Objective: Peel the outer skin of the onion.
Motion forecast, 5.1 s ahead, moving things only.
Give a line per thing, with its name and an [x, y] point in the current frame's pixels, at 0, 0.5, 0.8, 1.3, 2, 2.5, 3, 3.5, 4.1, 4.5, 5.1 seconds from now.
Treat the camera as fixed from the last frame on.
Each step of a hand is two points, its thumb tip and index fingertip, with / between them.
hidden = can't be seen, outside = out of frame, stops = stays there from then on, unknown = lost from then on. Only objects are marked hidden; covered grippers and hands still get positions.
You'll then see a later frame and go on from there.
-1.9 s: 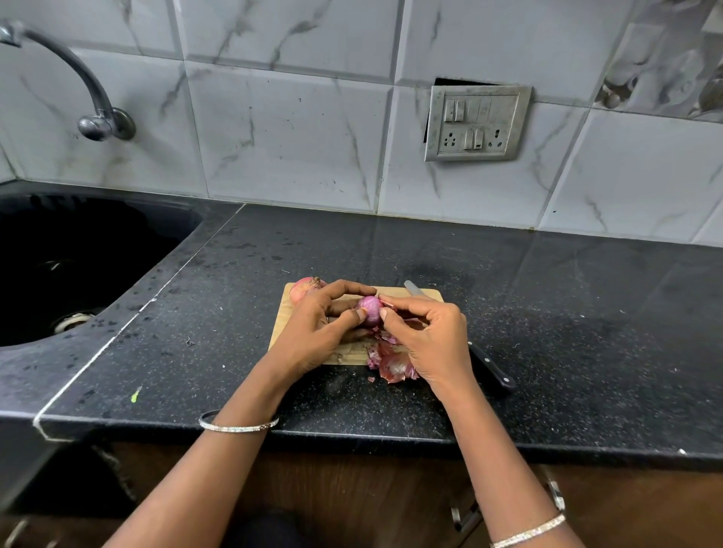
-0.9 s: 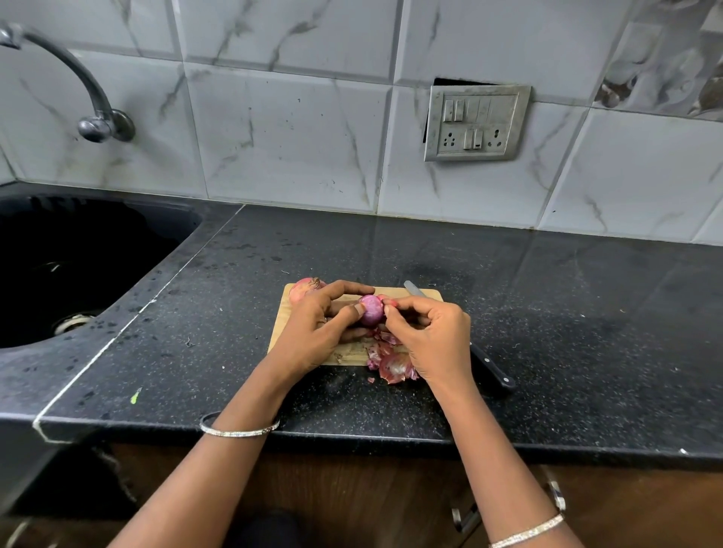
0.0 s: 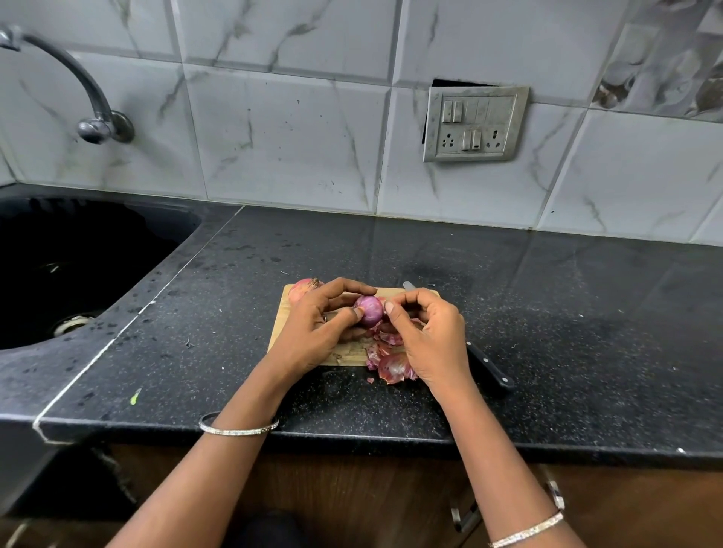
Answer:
left hand: [357, 312]/[372, 297] [354, 310]/[372, 294] [358, 311]/[372, 295] [354, 312]/[372, 296] [371, 323]/[372, 292] [372, 323]/[365, 290] [361, 314]/[372, 294] [362, 317]/[373, 301] [359, 319]/[375, 305] [359, 320]/[375, 306] [362, 309]/[367, 297]
right hand: [387, 305]/[387, 304] [366, 314]/[378, 289] [396, 303]/[396, 299] [373, 311]/[377, 298] [377, 314]/[381, 296] [379, 313]/[383, 308] [369, 316]/[382, 299] [367, 317]/[375, 304] [372, 312]/[379, 313] [376, 309]/[380, 318] [395, 299]/[396, 308]

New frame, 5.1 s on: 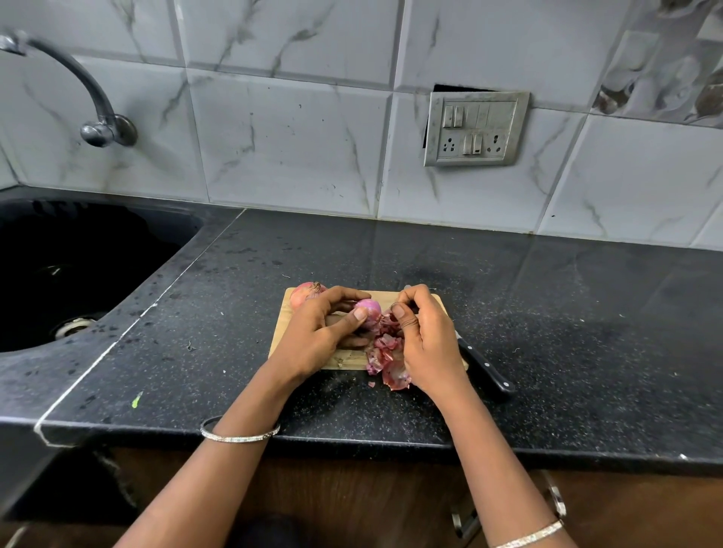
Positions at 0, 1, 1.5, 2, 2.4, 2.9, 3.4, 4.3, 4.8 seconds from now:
left hand: [363, 313]/[369, 301] [371, 318]/[374, 303] [370, 322]/[367, 298] [370, 321]/[369, 298] [366, 328]/[370, 295] [371, 342]/[369, 307] [376, 339]/[361, 308] [377, 337]/[362, 309] [382, 333]/[366, 303]
right hand: [397, 303]/[397, 312] [388, 317]/[384, 316] [389, 313]/[384, 298] [384, 313]/[381, 313] [387, 310]/[386, 302] [382, 313]/[377, 314] [373, 321]/[376, 313] [377, 314]/[374, 315] [406, 309]/[403, 304]

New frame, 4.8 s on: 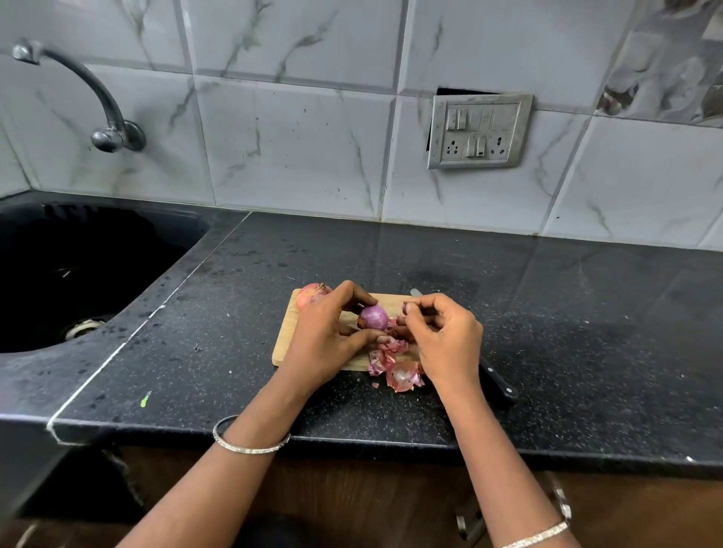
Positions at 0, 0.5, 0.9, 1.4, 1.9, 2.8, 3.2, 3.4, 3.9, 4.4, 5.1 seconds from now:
left hand: [386, 334]/[370, 304] [376, 328]/[374, 300] [376, 316]/[376, 294] [373, 315]/[375, 294] [379, 321]/[380, 299] [377, 324]/[379, 300] [375, 319]/[374, 298] [377, 321]/[374, 298] [373, 313]/[380, 300] [369, 334]/[377, 294] [374, 335]/[377, 298]
right hand: [409, 311]/[407, 306] [380, 317]/[385, 314] [396, 311]/[390, 305] [389, 312]/[389, 312] [390, 314]/[388, 314] [386, 314]/[386, 314] [411, 310]/[402, 305] [389, 311]/[383, 303] [394, 315]/[385, 306] [374, 323]/[379, 299] [389, 316]/[383, 309]

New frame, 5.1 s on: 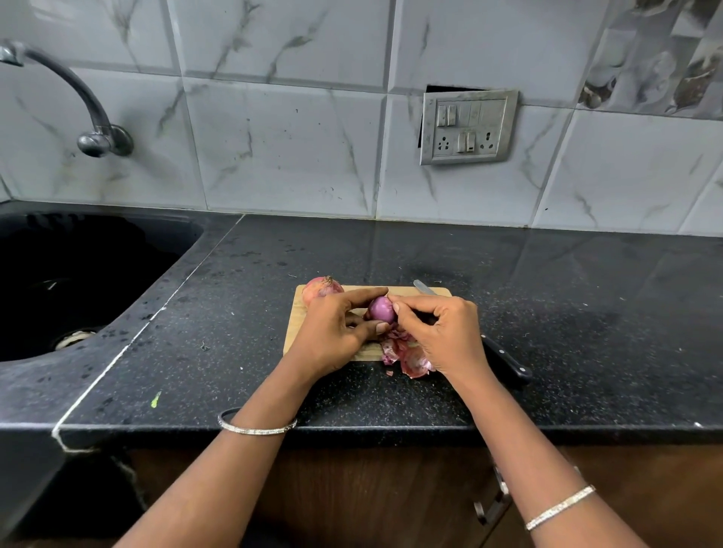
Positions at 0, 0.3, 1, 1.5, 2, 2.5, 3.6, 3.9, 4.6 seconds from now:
small purple onion: [382, 310] [378, 303] [380, 304] [379, 302] [377, 287] [362, 280] [370, 290] stops
left hand: [384, 325]/[385, 288] [378, 319]/[378, 288] [380, 315]/[379, 285] [381, 315]/[378, 285] [378, 302]/[373, 273] [364, 291]/[364, 261] [368, 295]/[376, 275] stops
right hand: [398, 305]/[392, 298] [390, 305]/[390, 292] [394, 303]/[390, 294] [395, 299]/[399, 299] [418, 278]/[419, 277] [409, 286]/[404, 284] [383, 290]/[385, 285] [388, 288]/[388, 289] [385, 286]/[384, 280]

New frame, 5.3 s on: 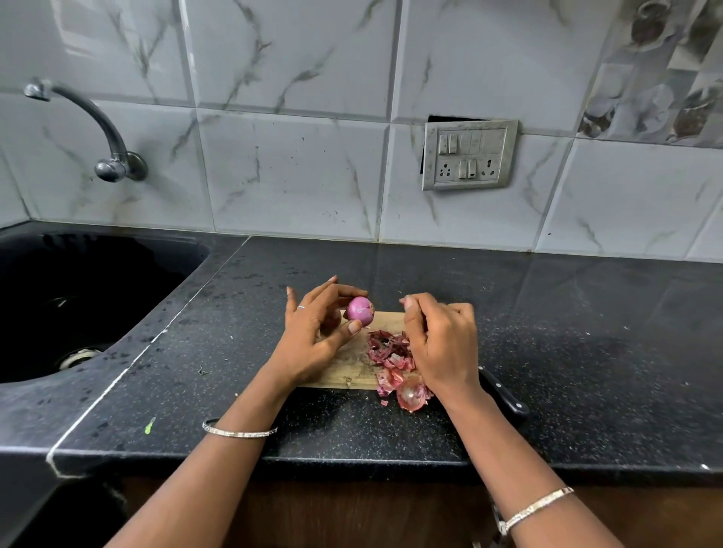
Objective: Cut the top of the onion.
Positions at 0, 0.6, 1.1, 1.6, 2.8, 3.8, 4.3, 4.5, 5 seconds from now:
small purple onion: [360, 311] [350, 352] [345, 350] [347, 348] [350, 347] [349, 342] [345, 341] [355, 346] [348, 346]
black-handled knife: [483, 372] [464, 358] [412, 356] [374, 378] [370, 373] [380, 319] [400, 313] [395, 320] [375, 343]
left hand: [359, 320]/[362, 296] [353, 364]/[357, 332] [359, 363]/[346, 326] [358, 360]/[352, 331] [358, 357]/[354, 327] [352, 359]/[347, 325] [356, 356]/[344, 327] [359, 358]/[347, 332] [348, 355]/[346, 327]
right hand: [412, 297]/[407, 299] [463, 366]/[477, 362] [412, 361]/[406, 331] [385, 390]/[382, 344] [384, 407]/[375, 355] [361, 341]/[368, 348] [391, 332]/[384, 332] [387, 334]/[387, 349] [363, 354]/[355, 357]

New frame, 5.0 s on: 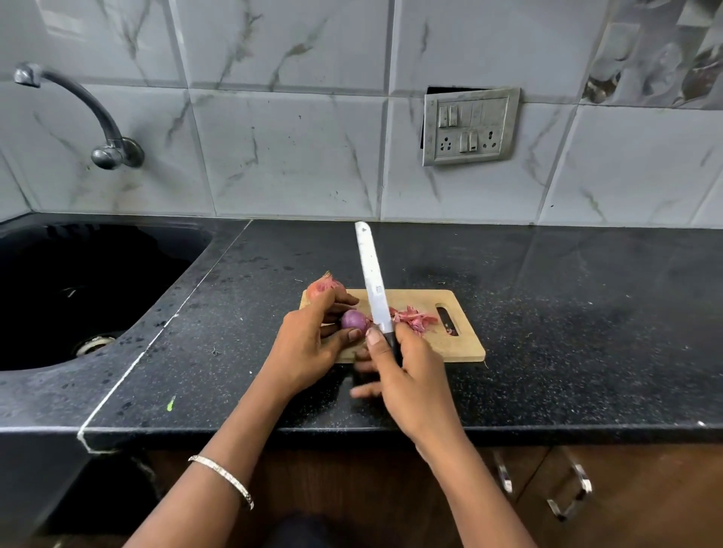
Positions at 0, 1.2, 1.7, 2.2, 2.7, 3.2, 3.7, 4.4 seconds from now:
black-handled knife: [383, 316] [385, 344] [380, 333] [374, 328] [375, 329] [376, 335] [383, 346] [385, 296]
left hand: [355, 331]/[352, 304] [355, 328]/[357, 305] [354, 330]/[359, 305] [356, 331]/[360, 304] [363, 334]/[367, 307] [368, 335]/[374, 308] [358, 340]/[354, 313] [354, 341]/[350, 307]
right hand: [370, 329]/[362, 332] [389, 355]/[387, 316] [384, 338]/[383, 303] [378, 335]/[376, 297] [381, 351]/[383, 303] [379, 352]/[377, 336] [391, 362]/[389, 355] [366, 315]/[371, 324]

